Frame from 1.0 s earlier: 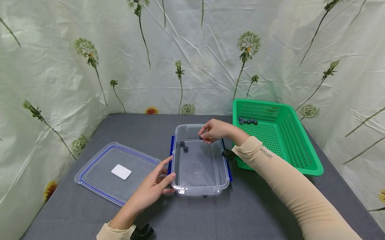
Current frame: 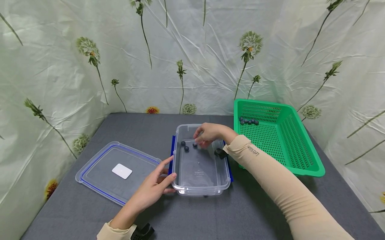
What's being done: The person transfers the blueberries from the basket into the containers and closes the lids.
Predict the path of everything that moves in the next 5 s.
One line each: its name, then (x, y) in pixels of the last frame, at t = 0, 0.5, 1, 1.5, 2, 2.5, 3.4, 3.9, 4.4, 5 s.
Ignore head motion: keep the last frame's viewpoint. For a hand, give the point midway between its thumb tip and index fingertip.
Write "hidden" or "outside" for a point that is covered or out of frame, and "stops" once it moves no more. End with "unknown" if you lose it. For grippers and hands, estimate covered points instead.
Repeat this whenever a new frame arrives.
blueberry: (257, 122) (257, 122) (257, 122) (257, 122) (257, 122) (257, 122) (253, 124) (250, 124) (247, 121) (241, 119)
right hand: (193, 140) (205, 119) (226, 109) (246, 110) (256, 118) (257, 121) (251, 127) (249, 125) (246, 122) (239, 118)

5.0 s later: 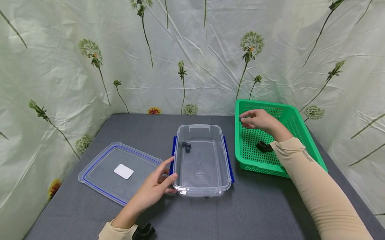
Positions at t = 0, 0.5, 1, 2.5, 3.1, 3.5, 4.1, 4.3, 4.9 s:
blueberry: (241, 119) (238, 120) (227, 122) (184, 141) stops
right hand: (240, 119) (238, 119) (225, 121) (204, 129) (212, 125) (222, 120) (234, 115) (240, 114) (249, 118)

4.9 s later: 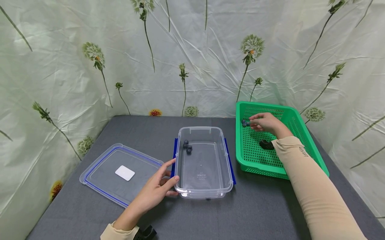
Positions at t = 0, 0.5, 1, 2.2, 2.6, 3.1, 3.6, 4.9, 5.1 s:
blueberry: (251, 124) (251, 124) hidden (244, 129) (242, 131) (241, 128) (241, 125) (220, 128) (216, 129)
right hand: (250, 120) (252, 123) (251, 124) (242, 131) (241, 132) (241, 128) (242, 126) (220, 129) (215, 130)

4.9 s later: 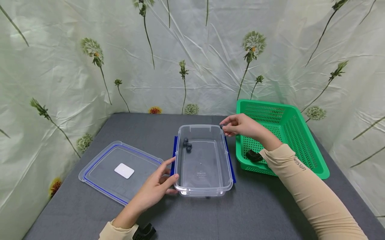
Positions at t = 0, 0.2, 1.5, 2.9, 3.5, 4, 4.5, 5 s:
blueberry: (221, 127) (216, 127) (190, 141) stops
right hand: (221, 128) (215, 129) (202, 132) (234, 113) (249, 113) (251, 116) (253, 120) (255, 122)

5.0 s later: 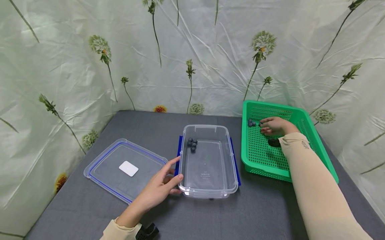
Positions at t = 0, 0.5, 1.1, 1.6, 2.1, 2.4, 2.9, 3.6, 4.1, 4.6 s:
blueberry: (260, 125) (260, 125) (259, 127) (259, 126) (255, 124) (252, 123) (250, 122) (245, 123) (234, 123) (224, 127)
right hand: (262, 123) (258, 123) (259, 128) (259, 126) (255, 124) (252, 123) (250, 122) (243, 123) (232, 124) (223, 128)

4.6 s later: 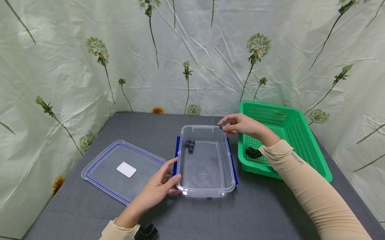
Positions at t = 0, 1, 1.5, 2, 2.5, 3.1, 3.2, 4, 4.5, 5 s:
blueberry: (221, 127) (203, 134) (199, 137) (198, 144) stops
right hand: (220, 128) (201, 135) (197, 137) (200, 133) (212, 124) (225, 119) (228, 118) (245, 114) (248, 122) (247, 124)

